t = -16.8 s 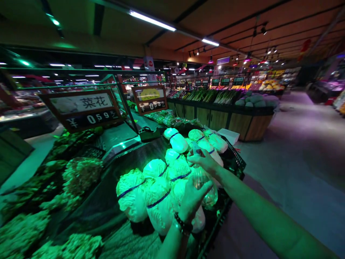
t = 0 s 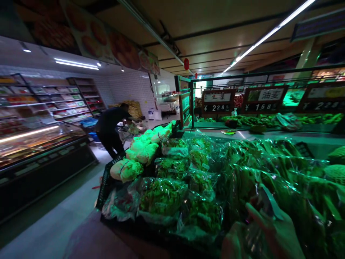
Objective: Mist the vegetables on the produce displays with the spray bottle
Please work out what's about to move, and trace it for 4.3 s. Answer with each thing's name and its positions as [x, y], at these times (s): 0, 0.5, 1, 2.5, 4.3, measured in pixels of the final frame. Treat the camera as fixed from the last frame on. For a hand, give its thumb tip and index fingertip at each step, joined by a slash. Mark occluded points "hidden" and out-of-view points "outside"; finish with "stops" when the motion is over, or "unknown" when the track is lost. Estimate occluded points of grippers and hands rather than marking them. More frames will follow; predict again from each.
clear spray bottle: [261, 232] [302, 235] outside [279, 236] [284, 237]
left hand: [259, 244]/[255, 231] [292, 239]/[297, 243] outside outside/[280, 237] unknown
right hand: [246, 203]/[251, 200] [284, 205]/[286, 204] [316, 225]/[319, 217] [261, 202]/[262, 192] [270, 206]/[271, 199]

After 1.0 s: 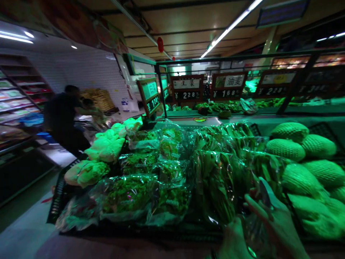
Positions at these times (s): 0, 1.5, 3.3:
clear spray bottle: [259, 227] [223, 210] [226, 210]
left hand: [272, 248]/[261, 228] [241, 235]/[225, 210] unknown
right hand: [247, 196]/[252, 187] [211, 186]/[215, 175] [218, 187]/[221, 180]

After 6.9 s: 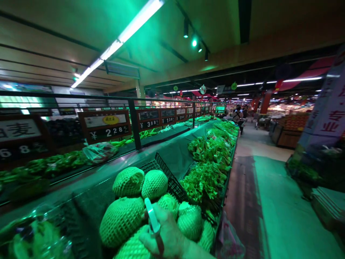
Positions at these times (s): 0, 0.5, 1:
clear spray bottle: [156, 237] [182, 207] [222, 221]
right hand: [143, 241]/[145, 225] [179, 220]/[177, 205] [208, 210]/[205, 207]

